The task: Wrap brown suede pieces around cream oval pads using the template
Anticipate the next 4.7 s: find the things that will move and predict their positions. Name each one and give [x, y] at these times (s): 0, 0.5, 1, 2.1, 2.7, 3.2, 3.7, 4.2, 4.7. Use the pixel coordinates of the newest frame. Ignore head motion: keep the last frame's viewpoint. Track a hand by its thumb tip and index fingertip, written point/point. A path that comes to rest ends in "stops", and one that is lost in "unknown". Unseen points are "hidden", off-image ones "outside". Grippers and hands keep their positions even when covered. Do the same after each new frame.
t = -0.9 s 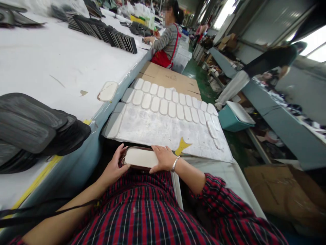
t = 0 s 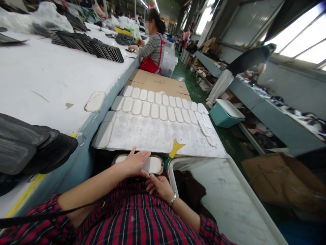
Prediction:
yellow forked template tool: [176, 148] [176, 148] [177, 145] [168, 161] [165, 157] [166, 161] [169, 163] [167, 164] [166, 166]
left hand: [147, 176]/[151, 154] [147, 177]/[153, 157] [160, 157]/[159, 158] [158, 157]/[155, 160] [157, 157]/[155, 159] unknown
right hand: [152, 173]/[147, 184] [168, 163]/[170, 168] [172, 151]/[180, 143] [174, 165]/[178, 168] [171, 162]/[175, 165] [173, 166]/[176, 168] [172, 158]/[175, 166] [163, 152]/[165, 158] [163, 155]/[164, 161]

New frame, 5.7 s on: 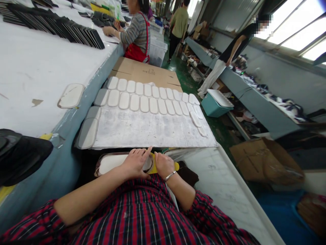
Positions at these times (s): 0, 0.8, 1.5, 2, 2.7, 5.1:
cream oval pad on brown backing: [125, 164] [133, 163] [137, 169] [134, 164] [133, 160] [129, 161]
yellow forked template tool: [156, 165] [143, 150] [120, 154] [142, 146] [129, 186] [168, 143]
left hand: [149, 178]/[151, 147] [84, 160]/[100, 153] [91, 159]/[105, 158] [97, 157]/[110, 155] [87, 160]/[106, 153] [99, 160]/[108, 152]
right hand: [156, 153]/[157, 159] [131, 143]/[138, 146] [96, 155]/[109, 153] [131, 141]/[136, 147] [121, 187]/[126, 189] [166, 142]/[169, 141]

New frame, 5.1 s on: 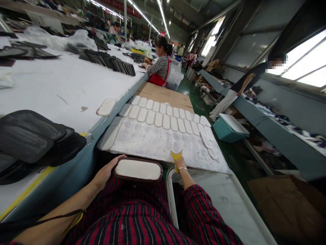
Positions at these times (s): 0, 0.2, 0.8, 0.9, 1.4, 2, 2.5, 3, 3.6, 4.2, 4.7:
cream oval pad on brown backing: [138, 169] [138, 170] [145, 171] [145, 171] [146, 170] [141, 169] [141, 169] hidden hidden hidden hidden
brown oval suede piece with dark grey back: [25, 136] [25, 136] [25, 136] [25, 136] [25, 132] [120, 187] [141, 175] [142, 173] [141, 172] [135, 175] [135, 171]
left hand: [118, 160]/[125, 155] [120, 159]/[126, 155] [140, 184]/[143, 159] [142, 183]/[145, 159] [60, 157]/[47, 138] [90, 179]/[99, 174] [116, 165]/[113, 174] [119, 160]/[114, 169] [119, 160]/[114, 169] [119, 164]/[112, 173] unknown
right hand: [175, 157]/[177, 157] [177, 159]/[184, 157] [147, 185]/[151, 162] [146, 182]/[149, 161] [151, 175]/[154, 158] [133, 199]/[143, 164] [155, 172]/[154, 173] [156, 166]/[156, 170] [156, 165]/[157, 172] [162, 165]/[163, 174] [161, 166]/[163, 173]

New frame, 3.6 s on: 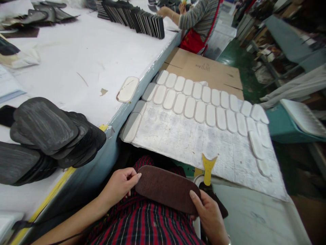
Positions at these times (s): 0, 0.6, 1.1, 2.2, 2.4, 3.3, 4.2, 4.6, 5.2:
brown oval suede piece with dark grey back: [167, 189] [159, 186] [161, 186] [165, 187] [165, 187] [165, 186] [162, 185] stops
right hand: [190, 192]/[188, 197] [197, 192]/[197, 203] [196, 193]/[198, 203] [194, 193]/[197, 206] [194, 192]/[197, 206] [195, 196]/[198, 207] [192, 203]/[197, 215] [192, 203]/[196, 215] [194, 206]/[196, 217]

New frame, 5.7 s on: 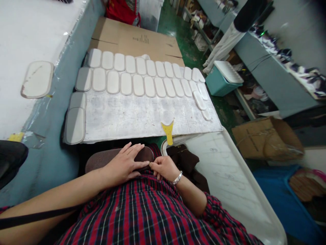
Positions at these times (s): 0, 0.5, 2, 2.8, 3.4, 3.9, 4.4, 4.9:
left hand: [138, 172]/[150, 164] [78, 155]/[80, 151] [89, 175]/[93, 159] [100, 178]/[93, 159] [90, 169]/[95, 158] [90, 168]/[94, 157] [102, 169]/[96, 154] [104, 172]/[95, 155]
right hand: [149, 164]/[154, 169] [130, 171]/[129, 144] [90, 180]/[93, 152] [86, 165]/[100, 156] [93, 164]/[100, 148] [145, 179]/[143, 159] [140, 162]/[144, 147] [107, 176]/[111, 148]

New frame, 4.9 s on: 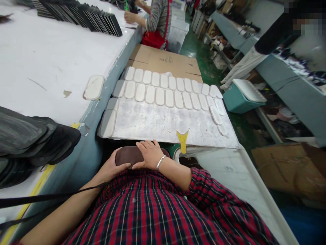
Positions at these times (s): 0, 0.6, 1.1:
left hand: [130, 162]/[124, 148] [127, 156]/[125, 147] [129, 158]/[127, 141]
right hand: [133, 166]/[137, 144] [164, 164]/[163, 151] [159, 174]/[160, 153]

